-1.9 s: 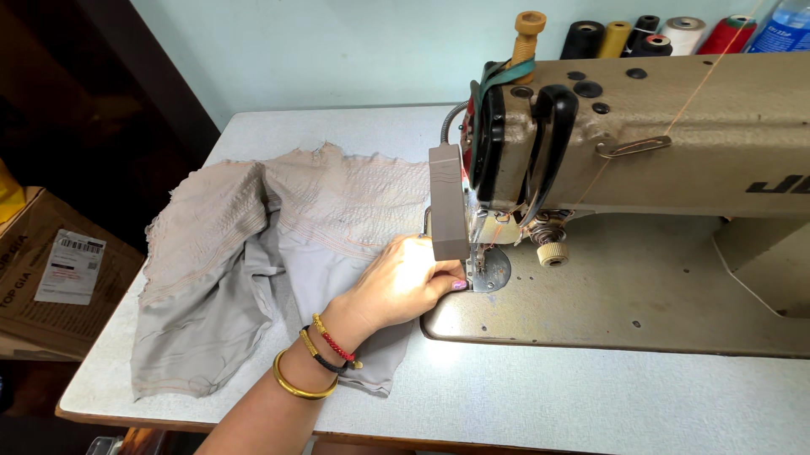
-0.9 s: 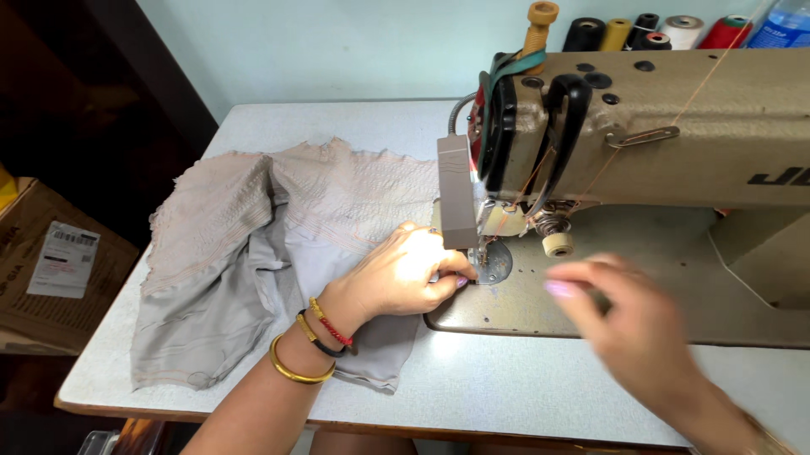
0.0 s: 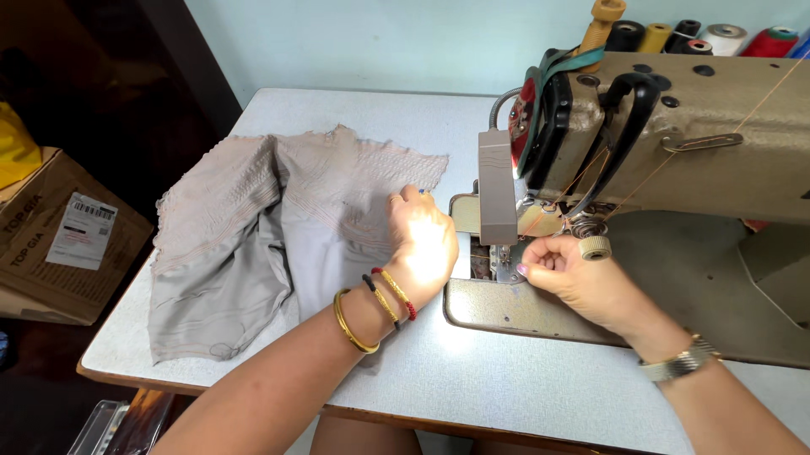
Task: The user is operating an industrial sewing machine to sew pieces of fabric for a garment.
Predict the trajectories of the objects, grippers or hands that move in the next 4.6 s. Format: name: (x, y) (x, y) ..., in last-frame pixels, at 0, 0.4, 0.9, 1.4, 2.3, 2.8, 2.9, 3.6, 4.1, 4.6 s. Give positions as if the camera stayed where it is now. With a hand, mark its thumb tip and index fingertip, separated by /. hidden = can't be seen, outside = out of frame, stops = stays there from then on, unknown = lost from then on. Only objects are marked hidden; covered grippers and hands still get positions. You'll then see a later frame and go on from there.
light gray shirred fabric garment: (285, 234) (285, 234) (285, 234) (285, 234) (294, 278) (301, 280) (304, 281) (329, 299) (371, 328) (432, 365)
orange sewing thread: (516, 265) (502, 256) (497, 259) (527, 267) (533, 280) hidden hidden hidden hidden hidden
shiny metal bobbin slide plate: (462, 255) (462, 255) (463, 255) (486, 265) (484, 256) stops
left hand: (440, 227)/(426, 231) (448, 228)/(431, 236) (450, 229)/(435, 235) (471, 232)/(460, 240) (435, 334)/(442, 261) (428, 328)/(458, 281) (427, 326)/(459, 279) (456, 345)/(485, 318) (492, 330)/(502, 284) (514, 333)/(494, 266)
right hand: (520, 275)/(521, 272) (514, 261)/(515, 257) (510, 259)/(526, 272) (536, 278)/(536, 283) (543, 293)/(541, 288) (542, 302)/(571, 321) (533, 282)/(547, 289) (524, 296)/(525, 299) (533, 292)/(521, 266) (527, 331)/(522, 282)

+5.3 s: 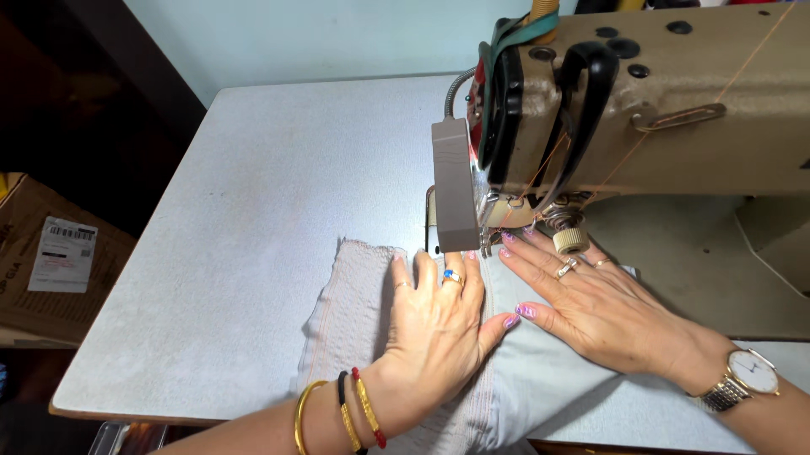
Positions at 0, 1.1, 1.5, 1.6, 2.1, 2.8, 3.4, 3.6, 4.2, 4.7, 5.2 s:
light gray shirred fabric garment: (468, 360) (468, 343) (454, 331) (453, 331) (443, 335) (458, 341) (461, 350) (471, 351) (475, 337) (480, 334) (485, 335)
left hand: (512, 321)/(468, 254) (504, 288)/(451, 273) (444, 262)/(418, 210) (421, 270)/(396, 220) (448, 292)/(454, 250) (455, 313)/(462, 296) (459, 305)/(458, 286) (466, 317)/(453, 274) (501, 353)/(498, 299) (504, 352)/(493, 289) (498, 371)/(481, 292)
right hand: (524, 313)/(501, 255) (523, 282)/(506, 230) (582, 289)/(636, 312) (547, 315)/(597, 312) (491, 371)/(486, 292) (594, 406)/(553, 353) (572, 401)/(539, 349) outside/(573, 453) (529, 270)/(550, 263) (633, 238)/(626, 224) (518, 363)/(537, 284)

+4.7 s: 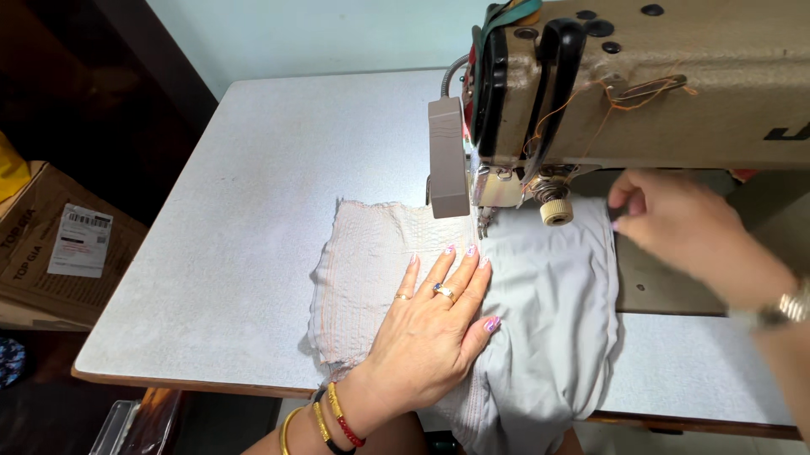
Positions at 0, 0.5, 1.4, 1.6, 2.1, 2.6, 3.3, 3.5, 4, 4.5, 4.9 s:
light gray shirred fabric garment: (475, 313) (479, 313) (474, 305) (476, 299) (472, 300) (472, 295) (457, 301) (459, 296) stops
left hand: (495, 326)/(486, 268) (489, 342)/(475, 271) (486, 317)/(469, 249) (486, 308)/(469, 240) (485, 281)/(472, 216) (485, 255)/(482, 200) (485, 302)/(472, 248) (479, 312)/(470, 250) (480, 301)/(466, 237) (480, 302)/(465, 237) (483, 270)/(466, 255)
right hand: (622, 225)/(616, 212) (510, 339)/(528, 266) (519, 307)/(525, 244) (519, 298)/(524, 237) (517, 274)/(521, 215) (516, 237)/(511, 200) (485, 328)/(507, 249) (484, 331)/(508, 252) (488, 316)/(507, 239) stops

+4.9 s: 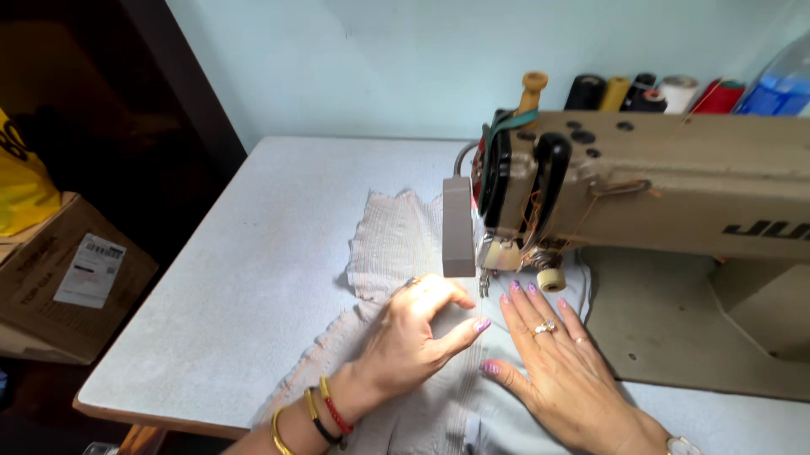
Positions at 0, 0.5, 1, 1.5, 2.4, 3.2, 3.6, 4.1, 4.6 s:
orange sewing thread: hidden (538, 210) (529, 199) (497, 235) (495, 197) (465, 200) (486, 206) (513, 190) (500, 210)
left hand: (481, 326)/(467, 311) (526, 232)/(516, 202) (516, 205)/(525, 209) (452, 243)/(471, 254) (433, 210)/(436, 217) (415, 204)/(425, 214) (408, 229)/(416, 229) (343, 206)/(348, 208) (461, 261)/(454, 250)
right hand: (487, 371)/(505, 299) (490, 369)/(508, 308) (491, 368)/(507, 305) (492, 367)/(507, 305) (491, 368)/(505, 306) (548, 347)/(534, 320) (692, 120)/(632, 116) (716, 135)/(673, 144) (712, 152)/(663, 155)

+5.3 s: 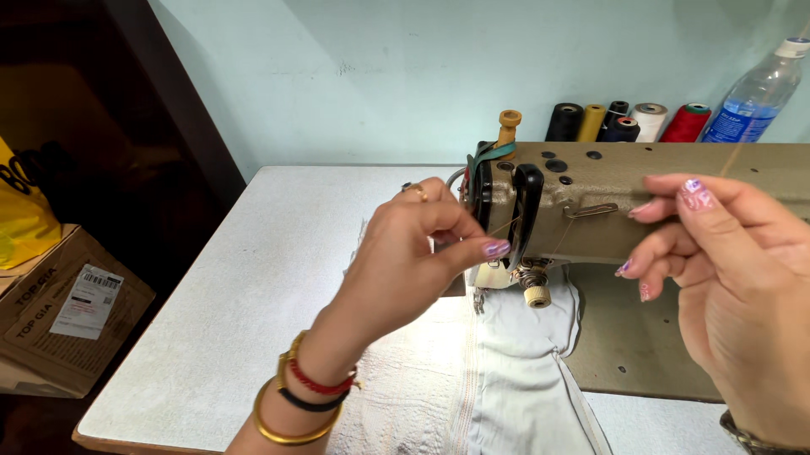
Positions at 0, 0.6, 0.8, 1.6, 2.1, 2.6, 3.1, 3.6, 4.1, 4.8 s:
orange sewing thread: (500, 231) (490, 322) (483, 349) (496, 296) (487, 328) (508, 342) (508, 355) (499, 346) (496, 346) (511, 351)
left hand: (501, 245)/(482, 257) (485, 332)/(475, 351) (488, 406)/(465, 423) (414, 326)/(400, 333) (459, 310)/(437, 330) (442, 298)/(431, 299) (498, 355)/(510, 332) (499, 354)/(488, 352) (488, 354)/(487, 349) (504, 356)/(503, 353)
right hand: (691, 192)/(651, 185) (563, 326)/(531, 319) (512, 327)/(471, 308) (501, 321)/(490, 321) (511, 353)/(501, 368) (484, 265)/(485, 261) (524, 366)/(531, 392) (719, 396)/(702, 398) (798, 408)/(784, 400) (616, 391)/(657, 408)

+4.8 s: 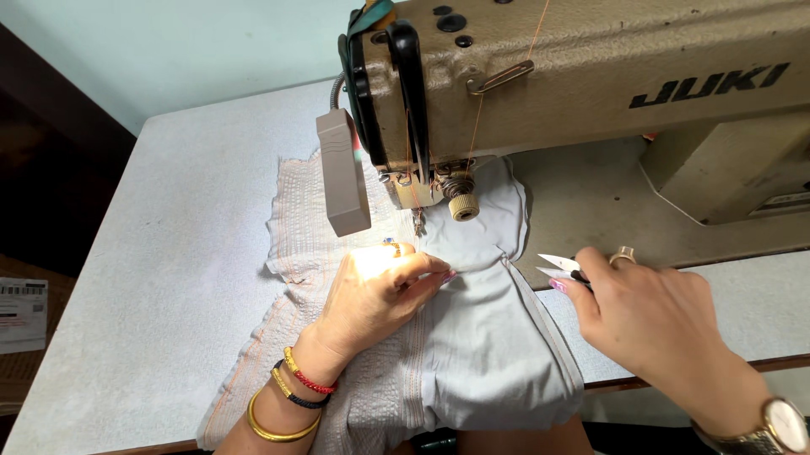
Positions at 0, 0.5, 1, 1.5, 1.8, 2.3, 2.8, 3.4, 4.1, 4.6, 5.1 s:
green-handled thread snips: (580, 273) (666, 234) (648, 257) (723, 245) (630, 246) stops
orange sewing thread: (451, 269) (446, 265) (433, 272) (397, 249) (411, 303) (368, 311) (361, 313) (391, 298) (425, 227) (417, 228) (414, 229)
left hand: (444, 276)/(442, 272) (444, 275)/(436, 275) (429, 284)/(430, 275) (399, 271)/(390, 253) (406, 312)/(405, 334) (343, 312)/(353, 332) (337, 314)/(345, 337) (377, 297)/(373, 317) (412, 234)/(408, 225) (411, 236)/(411, 221) (415, 229)/(408, 225)
right hand: (568, 281)/(609, 288) (646, 242)/(687, 253) (640, 259)/(648, 246) (668, 259)/(685, 232) (543, 276)/(519, 251) (398, 315)/(381, 304) (388, 313)/(385, 318) (401, 300)/(393, 300) (437, 231)/(435, 227) (429, 234)/(426, 227) (423, 228)/(421, 225)

